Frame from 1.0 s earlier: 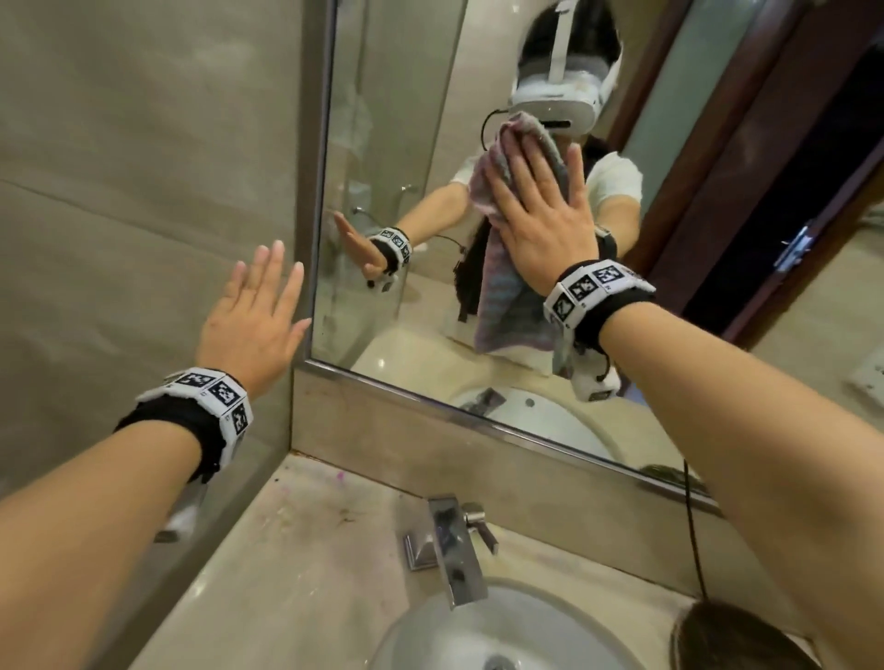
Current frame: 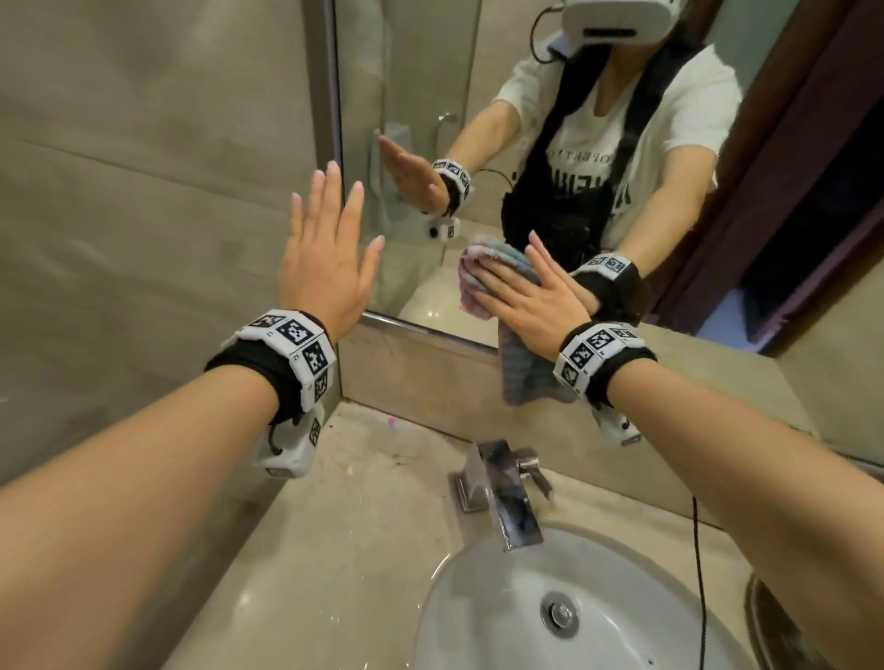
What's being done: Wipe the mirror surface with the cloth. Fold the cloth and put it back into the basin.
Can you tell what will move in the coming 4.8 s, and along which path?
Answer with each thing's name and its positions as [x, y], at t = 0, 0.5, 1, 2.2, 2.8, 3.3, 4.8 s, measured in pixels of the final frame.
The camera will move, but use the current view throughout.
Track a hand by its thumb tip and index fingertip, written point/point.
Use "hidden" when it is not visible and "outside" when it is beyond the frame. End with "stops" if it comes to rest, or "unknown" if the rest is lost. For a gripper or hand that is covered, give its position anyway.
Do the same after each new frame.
blue and pink cloth: [514, 315] [391, 220] [562, 337] outside outside outside outside
left hand: [376, 237]/[354, 182] [297, 300]/[277, 252] [379, 292]/[356, 243] outside outside outside outside
right hand: [491, 302]/[474, 255] [364, 232]/[337, 195] [558, 335]/[554, 305] outside outside outside outside

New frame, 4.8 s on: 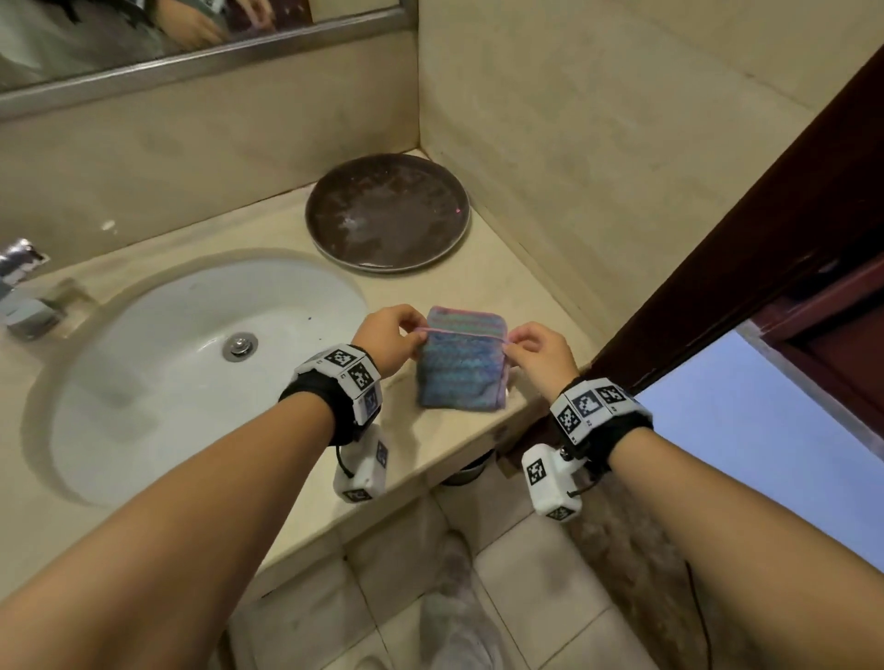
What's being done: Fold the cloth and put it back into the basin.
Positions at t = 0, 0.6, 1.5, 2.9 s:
blue and pink cloth: [463, 362] [462, 356] [382, 174] [386, 215]
left hand: [422, 330]/[426, 330] [440, 322]/[441, 310] [359, 198]/[360, 192] [373, 241]/[369, 241]
right hand: [503, 346]/[507, 346] [488, 325]/[487, 317] [418, 194]/[414, 189] [419, 227]/[415, 230]

